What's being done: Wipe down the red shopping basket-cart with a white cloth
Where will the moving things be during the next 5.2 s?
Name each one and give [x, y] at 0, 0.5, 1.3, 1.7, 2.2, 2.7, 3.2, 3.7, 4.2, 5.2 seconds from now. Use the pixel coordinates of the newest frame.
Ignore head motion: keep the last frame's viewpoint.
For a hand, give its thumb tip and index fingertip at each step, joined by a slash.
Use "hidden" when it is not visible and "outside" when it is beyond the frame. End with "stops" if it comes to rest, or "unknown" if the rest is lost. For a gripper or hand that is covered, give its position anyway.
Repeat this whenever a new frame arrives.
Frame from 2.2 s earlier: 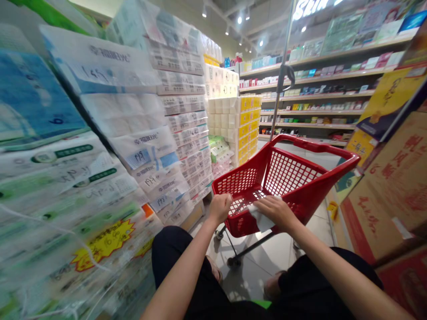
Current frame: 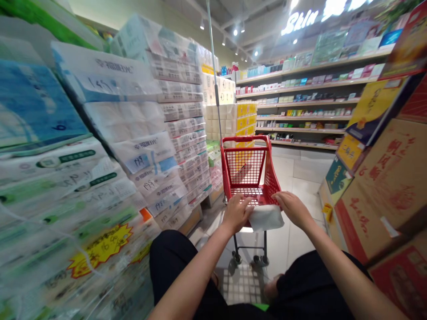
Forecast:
white cloth: [265, 217] [251, 217] [247, 213] [237, 214] [264, 218] [251, 208] [275, 229] [238, 195] [278, 229] [255, 213]
left hand: [253, 208]/[253, 201] [250, 214]/[253, 211] [262, 213]/[261, 213] [236, 210]/[240, 210] [263, 214]/[262, 214] [249, 204]/[255, 201] [275, 226]/[276, 218] [239, 193]/[242, 188] [286, 231]/[279, 219] [263, 215]/[257, 205]
right hand: [276, 198]/[270, 199] [275, 203]/[267, 199] [266, 204]/[265, 209] [271, 205]/[271, 211] [279, 200]/[275, 198] [283, 201]/[278, 201] [284, 199]/[279, 203] [290, 200]/[284, 203] [289, 204]/[285, 209] [278, 208]/[280, 207]

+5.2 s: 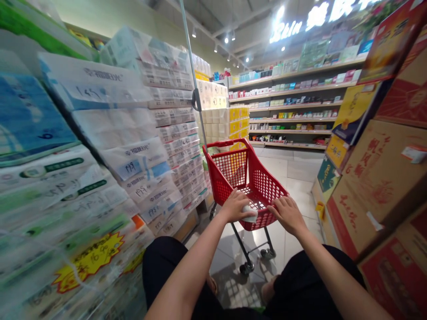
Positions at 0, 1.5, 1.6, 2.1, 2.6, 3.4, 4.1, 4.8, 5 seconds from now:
red shopping basket-cart: [243, 185] [236, 183] [236, 182] [236, 182] [236, 182] [231, 187] stops
white cloth: [248, 213] [243, 212] [245, 216] [251, 214] [256, 213] [246, 220] [243, 212] [248, 192] [247, 206]
left hand: [255, 216]/[250, 206] [238, 207]/[238, 202] [237, 206]/[239, 205] [234, 204]/[236, 198] [238, 208]/[235, 210] [221, 210]/[222, 217] [233, 209]/[228, 211] [240, 212]/[240, 205] [240, 210]/[241, 204]
right hand: [270, 208]/[272, 207] [249, 208]/[247, 206] [249, 210]/[247, 210] unknown

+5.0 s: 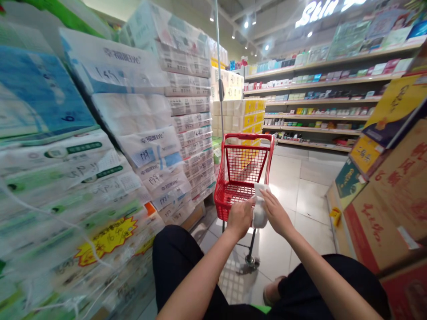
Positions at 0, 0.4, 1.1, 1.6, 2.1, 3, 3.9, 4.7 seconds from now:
red shopping basket-cart: [243, 182] [246, 182] [251, 182] [250, 181] [250, 181] [249, 181] [258, 182] [260, 182]
white cloth: [260, 205] [270, 200] [271, 207] [273, 212] [256, 215] [254, 218] [259, 222] [256, 220]
left hand: [253, 209]/[254, 203] [262, 212]/[266, 203] [245, 214]/[246, 202] [249, 214]/[250, 197] [242, 213]/[248, 197] [243, 214]/[244, 199] [240, 215]/[250, 203] [261, 216]/[262, 212]
right hand: [263, 203]/[257, 194] [272, 192]/[267, 185] [270, 211]/[266, 200] [274, 210]/[267, 201] [248, 211]/[246, 209] [256, 212]/[252, 210] [263, 212]/[259, 203] [274, 208]/[271, 206]

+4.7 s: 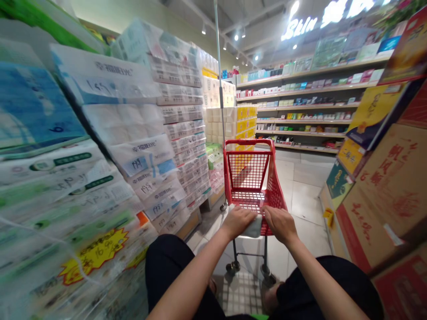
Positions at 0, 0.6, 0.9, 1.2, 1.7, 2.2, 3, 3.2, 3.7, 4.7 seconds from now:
red shopping basket-cart: [252, 187] [252, 186] [251, 186] [253, 187] [254, 187] [251, 186] [250, 184] [249, 183] [249, 184] [243, 184]
white cloth: [250, 225] [236, 209] [236, 214] [232, 201] [236, 208] [234, 204] [233, 205] [237, 205] [250, 213] [243, 216]
left hand: [254, 220]/[255, 217] [248, 220]/[249, 216] [238, 213]/[243, 208] [232, 195]/[238, 187] [237, 203]/[240, 192] [233, 195]/[236, 187] [232, 199]/[235, 193] [236, 202]/[237, 197] [262, 214]/[261, 209] [248, 216]/[248, 214]
right hand: [266, 212]/[263, 210] [255, 212]/[256, 216] [250, 213]/[251, 218] [250, 216]/[252, 220] [250, 215]/[254, 219] [246, 213]/[250, 217] [262, 210]/[260, 207] [271, 210]/[269, 209] [267, 214]/[261, 213] [248, 222]/[248, 214]

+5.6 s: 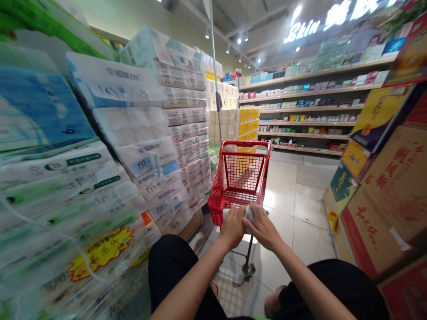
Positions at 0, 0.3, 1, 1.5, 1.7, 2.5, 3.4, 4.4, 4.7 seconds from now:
red shopping basket-cart: [240, 186] [241, 185] [247, 190] [249, 194] [249, 193] [263, 192] [266, 196] stops
white cloth: [243, 216] [238, 222] [260, 225] [262, 206] [257, 206] [251, 202] [259, 206] [268, 206] [269, 207]
left hand: [246, 218]/[249, 209] [229, 205]/[232, 199] [237, 214]/[236, 221] [226, 211]/[223, 219] [221, 205]/[221, 213] [231, 207]/[226, 209] [231, 200]/[228, 207] [231, 203]/[229, 209] [232, 204]/[230, 211]
right hand: [247, 219]/[247, 206] [236, 222]/[234, 211] [260, 222]/[258, 222] [261, 199]/[262, 203] [258, 197]/[259, 202] [251, 196]/[256, 198] [258, 200]/[262, 200] [271, 202]/[264, 196] [270, 203]/[265, 198]

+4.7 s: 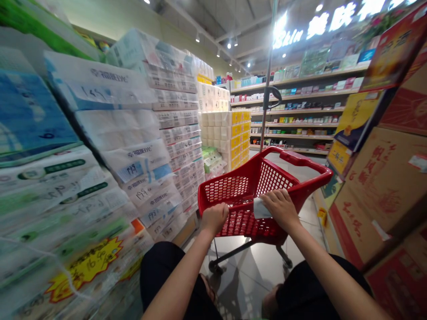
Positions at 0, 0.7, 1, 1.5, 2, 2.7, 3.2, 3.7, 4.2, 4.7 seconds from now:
white cloth: [263, 207] [236, 219] [262, 208] [242, 216] [244, 216] [214, 225] [231, 217] [240, 217] [212, 223] [237, 226]
left hand: [227, 206]/[224, 213] [231, 210]/[225, 202] [231, 211]/[226, 204] [235, 211]/[225, 197] [245, 214]/[245, 204] [214, 220]/[217, 216] [237, 213]/[239, 210] [241, 212]/[243, 209] [211, 219]/[212, 218] [237, 222]/[237, 221]
right hand: [264, 203]/[259, 198] [234, 212]/[233, 211] [262, 203]/[262, 201] [243, 209]/[243, 209] [266, 196]/[266, 198] [266, 197]/[267, 201] [261, 199]/[262, 203] [262, 200]/[263, 202] [263, 197]/[263, 199] [249, 209]/[247, 211]

